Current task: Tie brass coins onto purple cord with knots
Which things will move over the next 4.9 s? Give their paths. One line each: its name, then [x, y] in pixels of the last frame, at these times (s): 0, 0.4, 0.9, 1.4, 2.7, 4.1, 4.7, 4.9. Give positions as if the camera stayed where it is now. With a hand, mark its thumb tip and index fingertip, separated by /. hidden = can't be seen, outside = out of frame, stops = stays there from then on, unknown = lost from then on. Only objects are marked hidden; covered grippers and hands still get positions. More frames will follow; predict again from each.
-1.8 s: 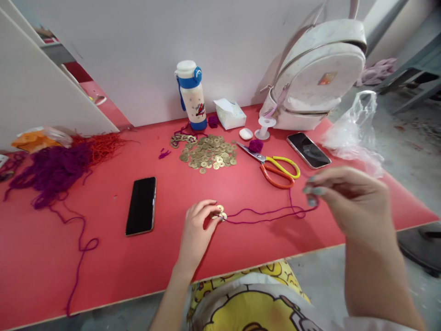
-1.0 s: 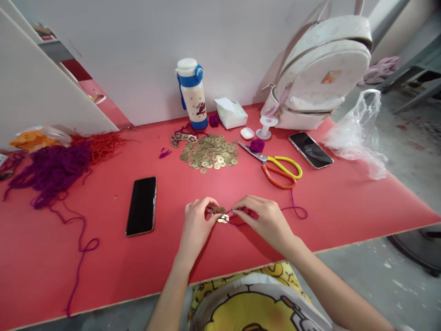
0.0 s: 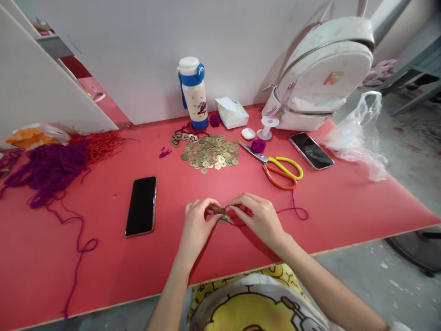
purple cord: [265, 213] [265, 213] [265, 213] [283, 210] [276, 212] [277, 212] stops
right hand: [233, 205]/[230, 208] [233, 204]/[231, 207] [233, 206]/[230, 209] [231, 215]/[228, 217] [229, 213]/[224, 205] [229, 213]/[222, 206] [230, 210]/[217, 209] [230, 210]/[217, 209]

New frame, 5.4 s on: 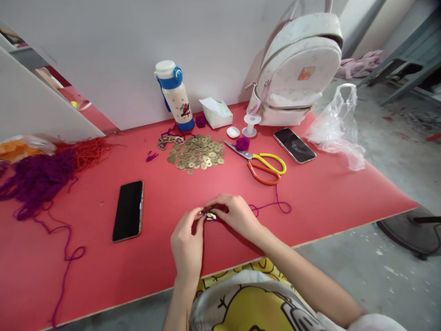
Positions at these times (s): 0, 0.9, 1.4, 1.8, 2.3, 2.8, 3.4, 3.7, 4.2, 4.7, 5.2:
cluster of tied brass coins: [209, 215] [211, 215] [211, 215] [211, 214] [212, 215] [209, 217] [210, 221] [212, 219] [204, 219] [201, 219] [209, 198]
purple cord: [263, 207] [264, 207] [263, 206] [263, 206] [263, 207] [262, 208] [225, 214] [229, 203] [244, 197] [255, 190] [224, 200]
left hand: [201, 217]/[203, 210] [204, 214]/[208, 215] [205, 215]/[209, 215] [205, 213]/[208, 213] [206, 212]/[209, 213] [195, 212]/[200, 207] [210, 222]/[214, 206] [210, 222]/[214, 210] [206, 221]/[206, 214] [191, 218]/[197, 207] [222, 204]/[221, 195]
right hand: [216, 209]/[205, 209] [215, 208]/[202, 207] [215, 209]/[203, 207] [215, 208]/[203, 207] [216, 209]/[204, 209] [214, 211]/[209, 209] [216, 192]/[220, 191] [276, 158]/[281, 157] [317, 148]/[319, 145] [212, 211]/[213, 213] [217, 182]/[216, 185]

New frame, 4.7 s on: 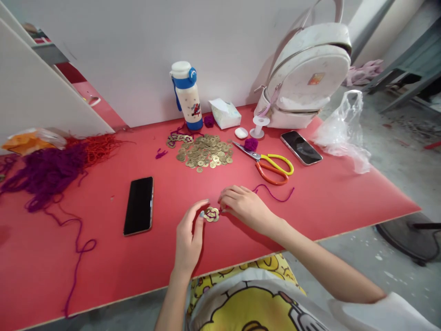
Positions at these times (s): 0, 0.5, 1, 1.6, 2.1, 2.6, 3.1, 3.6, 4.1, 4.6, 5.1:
cluster of tied brass coins: [212, 214] [220, 194] [216, 187] [213, 189] [212, 190] [212, 188] [211, 188] [207, 187] [211, 191] [208, 188] [203, 191]
purple cord: [264, 188] [235, 196] [233, 193] [233, 188] [227, 181] [229, 186] [229, 186] [226, 190] [226, 193] [227, 189] [230, 179]
left hand: [202, 213]/[207, 203] [234, 200]/[231, 192] [220, 180]/[224, 186] [221, 181]/[219, 194] [220, 181]/[218, 193] [218, 181]/[216, 191] [223, 186]/[218, 196] [218, 183]/[215, 192] [220, 187]/[220, 193] [216, 184]/[217, 189] [213, 189]/[214, 195]
right hand: [221, 208]/[222, 210] [228, 179]/[228, 182] [227, 181]/[229, 182] [228, 172]/[230, 174] [223, 189]/[220, 184] [221, 190]/[222, 191] [227, 185]/[227, 191] [222, 197]/[219, 199] [222, 185]/[222, 191] [218, 194]/[220, 187] [247, 148]/[244, 161]

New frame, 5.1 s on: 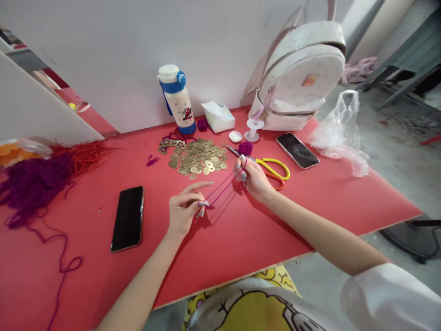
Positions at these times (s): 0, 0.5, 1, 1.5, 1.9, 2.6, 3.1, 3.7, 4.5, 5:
cluster of tied brass coins: [194, 203] [183, 190] [188, 192] [193, 193] [205, 196] [203, 196] [202, 196] [204, 197] [204, 199] [206, 200]
purple cord: [223, 188] [220, 181] [209, 191] [207, 199] [217, 194] [221, 195] [223, 197] [217, 198] [220, 199] [225, 202]
left hand: [204, 201]/[206, 206] [190, 182]/[193, 188] [197, 186]/[197, 194] [201, 189]/[203, 193] [212, 195]/[216, 196] [212, 193]/[216, 194] [210, 193]/[213, 194] [210, 195]/[215, 196] [211, 196]/[216, 198] [213, 198]/[217, 200]
right hand: [241, 156]/[238, 168] [248, 164]/[240, 148] [218, 209]/[199, 195] [207, 211]/[210, 215] [220, 187]/[219, 199] [221, 184]/[212, 189] [227, 186]/[222, 199] [216, 191]/[216, 191] [215, 196]/[218, 193] [216, 195]/[220, 197]

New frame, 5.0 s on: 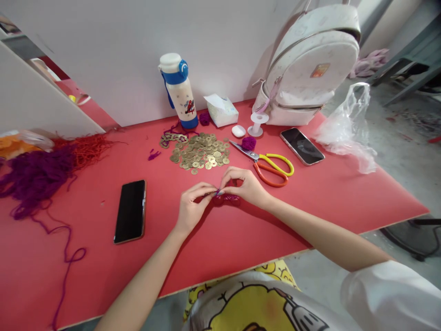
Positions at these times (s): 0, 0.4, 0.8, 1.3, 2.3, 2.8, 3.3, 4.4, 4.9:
cluster of tied brass coins: [207, 195] [204, 192] [204, 192] [205, 192] [200, 189] [200, 189] [200, 189] [200, 190] [196, 190]
purple cord: [227, 197] [224, 195] [221, 195] [221, 195] [220, 187] [217, 183] [221, 187] [219, 188] [213, 184]
left hand: [214, 192]/[219, 195] [214, 189]/[217, 191] [214, 189]/[217, 191] [214, 189]/[217, 191] [214, 189]/[213, 186] [212, 188]/[210, 186] [213, 191]/[207, 187] [211, 188]/[211, 191] [206, 185]/[207, 189]
right hand: [218, 190]/[222, 191] [220, 184]/[224, 183] [230, 180]/[221, 183] [220, 186]/[224, 190] [216, 188]/[216, 184] [213, 197]/[214, 197] [226, 170]/[227, 178] [246, 151]/[243, 151] [214, 195]/[211, 201]

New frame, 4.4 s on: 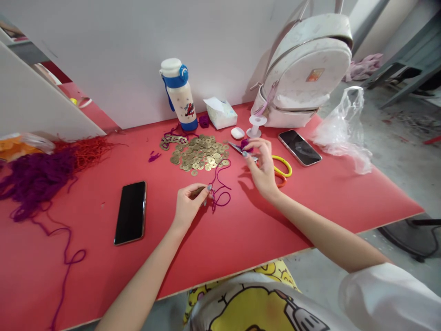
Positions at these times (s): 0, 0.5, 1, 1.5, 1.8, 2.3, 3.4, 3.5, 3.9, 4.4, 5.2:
purple cord: [219, 188] [213, 185] [221, 189] [223, 199] [226, 203] [226, 197] [216, 176] [217, 176] [220, 179] [222, 185] [222, 195]
left hand: [211, 189]/[212, 192] [206, 186]/[207, 190] [218, 197]/[219, 201] [213, 191]/[214, 193] [214, 191]/[214, 194] [219, 196]/[218, 199] [203, 185]/[204, 187] [204, 185]/[205, 188] [209, 189]/[210, 191] [215, 191]/[217, 193] [212, 190]/[216, 191]
right hand: [245, 152]/[242, 152] [214, 196]/[212, 202] [219, 185]/[219, 194] [215, 191]/[214, 202] [216, 195]/[216, 202] [226, 174]/[236, 186] [210, 200]/[205, 191] [209, 203]/[204, 192] [210, 201]/[211, 204] [225, 176]/[222, 188] [219, 184]/[216, 186]

